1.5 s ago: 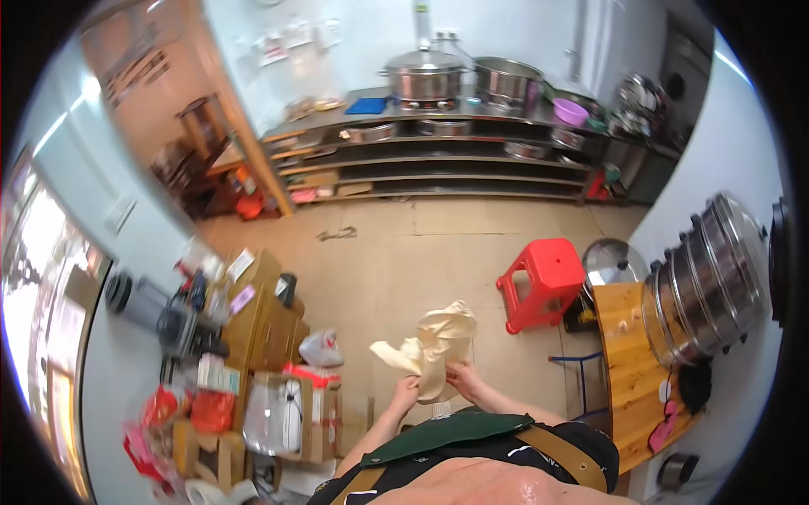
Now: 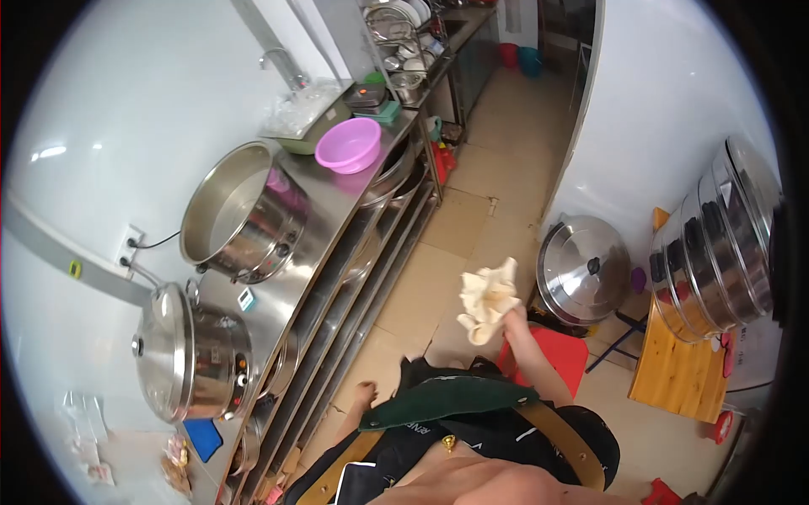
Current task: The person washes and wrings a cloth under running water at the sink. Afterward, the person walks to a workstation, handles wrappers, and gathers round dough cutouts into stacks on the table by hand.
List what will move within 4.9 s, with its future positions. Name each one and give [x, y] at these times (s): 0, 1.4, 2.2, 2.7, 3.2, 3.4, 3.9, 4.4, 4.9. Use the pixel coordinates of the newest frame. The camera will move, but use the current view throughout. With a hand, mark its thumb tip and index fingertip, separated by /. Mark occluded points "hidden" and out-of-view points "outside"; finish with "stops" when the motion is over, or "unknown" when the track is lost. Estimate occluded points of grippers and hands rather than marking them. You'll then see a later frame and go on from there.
cream cloth: [488, 300] [531, 74] [486, 19] [441, 36] [445, 37] [440, 38] stops
metal faucet lever: hidden hidden [421, 12] [421, 12] [411, 27] stops
left hand: [375, 385]/[377, 385] [498, 81]/[497, 85] [488, 14]/[485, 12] [442, 26]/[437, 28] [443, 25]/[440, 28] [438, 25]/[435, 29] stops
right hand: [485, 302]/[486, 294] [534, 65]/[536, 66] [483, 10]/[482, 10] [437, 15]/[437, 17] [410, 29]/[412, 32] [412, 29]/[414, 31] [431, 34]/[430, 35] stops

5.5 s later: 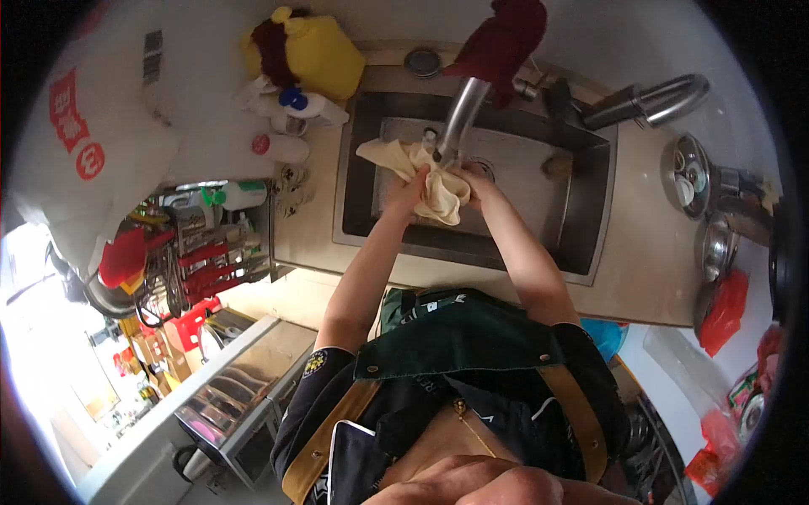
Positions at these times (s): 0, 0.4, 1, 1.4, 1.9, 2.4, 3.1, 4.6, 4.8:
cream cloth: [423, 179] [487, 173] [478, 200] stops
left hand: [423, 168]/[415, 161] [414, 142]/[417, 133] [443, 150]/[440, 135] [450, 161]/[444, 142] [436, 166]/[433, 147] [449, 168]/[445, 153] [449, 171]/[448, 158] [449, 172]/[450, 162] [454, 178]/[456, 169]
right hand: [446, 165]/[443, 163] [495, 185]/[494, 186] [457, 193]/[458, 179] [445, 164]/[446, 160] [458, 179]/[469, 163] [464, 181]/[475, 168] [465, 181]/[476, 168] [461, 187]/[476, 166] [458, 185]/[476, 163]

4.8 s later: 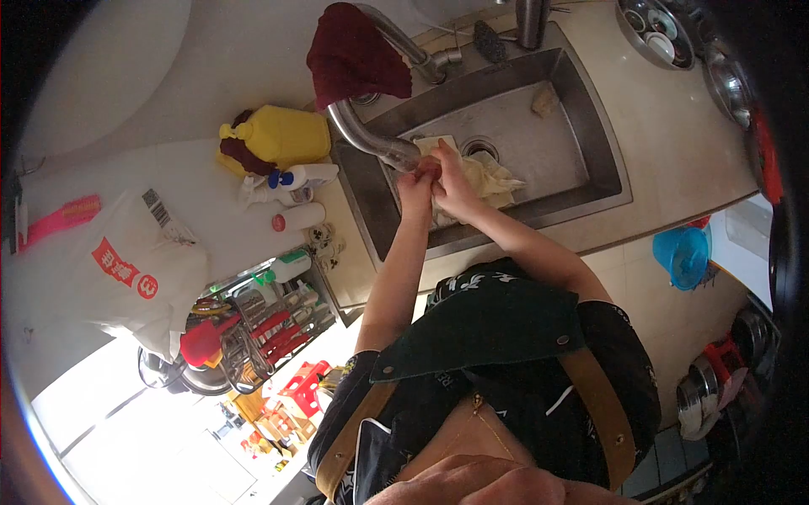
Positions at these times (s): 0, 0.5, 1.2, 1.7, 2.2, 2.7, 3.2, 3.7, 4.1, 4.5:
cream cloth: [487, 179] [487, 179] [487, 179] [487, 179] [487, 179] [459, 179] [428, 176] [443, 193] [426, 180] [428, 172]
left hand: [434, 172]/[432, 163] [422, 166]/[423, 156] [399, 175]/[403, 180] [415, 158]/[417, 147] [429, 151]/[439, 144] [415, 169]/[418, 163] [408, 177]/[401, 159] [411, 210]/[406, 203] [339, 213]/[337, 208] [345, 187]/[360, 174]
right hand: [437, 177]/[437, 150] [435, 162]/[429, 154] [393, 156]/[393, 151] [387, 200]/[387, 165] [413, 157]/[420, 137] [496, 196]/[498, 191] [411, 169]/[406, 166] [470, 176]/[474, 177] [531, 184]/[532, 159] [495, 146]/[483, 143]

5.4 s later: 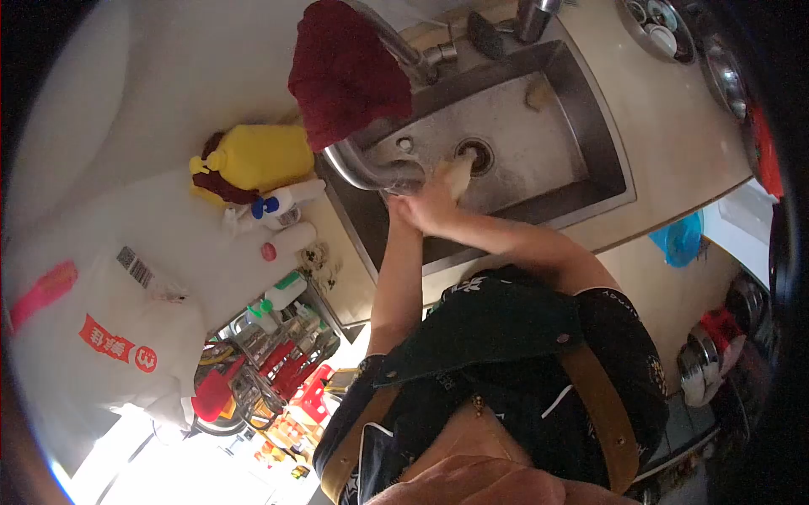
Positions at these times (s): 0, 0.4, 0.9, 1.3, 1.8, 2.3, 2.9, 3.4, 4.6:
cream cloth: [453, 174] [466, 170] [440, 178] [437, 186] [411, 195] [441, 152] [416, 144] [424, 200] [413, 195]
left hand: [399, 165]/[409, 154] [411, 154]/[421, 149] [378, 174]/[371, 165] [426, 174]/[416, 163] [392, 177]/[411, 164] [388, 171]/[406, 156] [406, 165]/[409, 155] [389, 168]/[403, 158] [352, 204]/[362, 193]
right hand: [395, 201]/[397, 189] [399, 198]/[410, 193] [469, 174]/[476, 169] [428, 173]/[414, 147] [401, 155]/[390, 155] [408, 194]/[413, 179] [417, 182]/[412, 150] [410, 163]/[400, 157] [422, 159]/[420, 167]

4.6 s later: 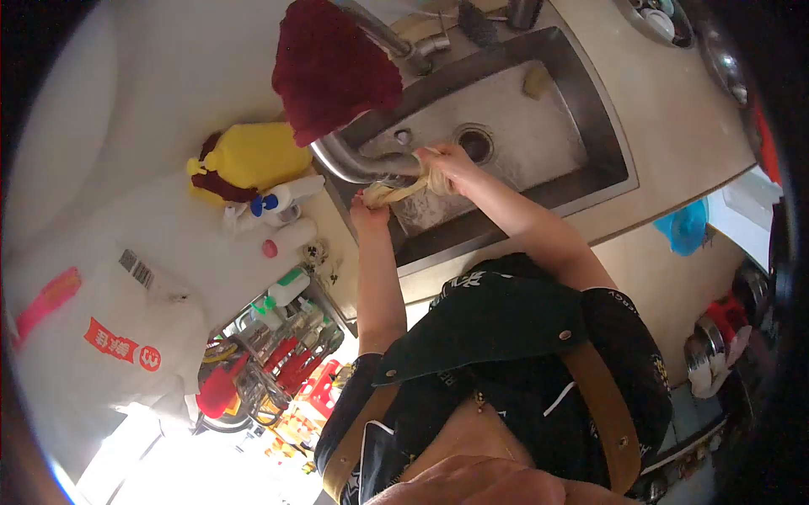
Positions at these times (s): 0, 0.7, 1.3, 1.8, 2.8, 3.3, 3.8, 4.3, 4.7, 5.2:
cream cloth: [411, 187] [419, 185] [457, 176] [421, 166] [425, 179] [421, 154] [424, 163] [458, 178] [491, 184] [500, 183]
metal faucet lever: [444, 33] [444, 33] [444, 33] [444, 33] [444, 33] [444, 33] [427, 27] [436, 40] stops
left hand: [351, 198]/[361, 187] [400, 172]/[423, 161] [395, 147]/[408, 138] [375, 168]/[387, 152] [396, 177]/[428, 163] [389, 162]/[409, 147] [397, 164]/[415, 152] [439, 184]/[460, 166] [470, 193]/[501, 178] [509, 201]/[510, 188]
right hand: [419, 151]/[417, 159] [395, 144]/[387, 145] [490, 167]/[482, 167] [409, 187]/[419, 147] [415, 143]/[404, 141] [435, 85]/[443, 84] [415, 31]/[419, 9] [487, 153]/[453, 155] [483, 169]/[468, 156] [499, 170]/[475, 150]

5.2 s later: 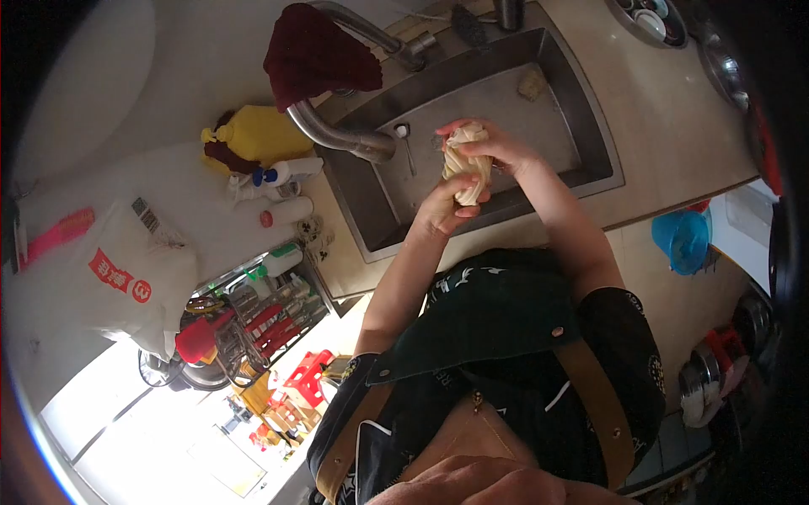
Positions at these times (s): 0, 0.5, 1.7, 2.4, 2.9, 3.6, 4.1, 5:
cream cloth: [466, 162] [481, 181] [497, 185] hidden hidden [482, 175] [499, 214] hidden
left hand: [473, 178]/[479, 169] [485, 193]/[497, 176] [523, 188]/[496, 169] [515, 186]/[481, 177] [511, 185]/[479, 182] [504, 194]/[483, 186] [512, 222]/[511, 205] [486, 190]/[460, 186]
right hand: [462, 147]/[444, 132] [474, 135]/[473, 153] [484, 140]/[491, 152] [479, 144]/[487, 156] [476, 151]/[483, 160] [457, 161]/[463, 159] [477, 187]/[471, 190] [452, 176]/[448, 170]

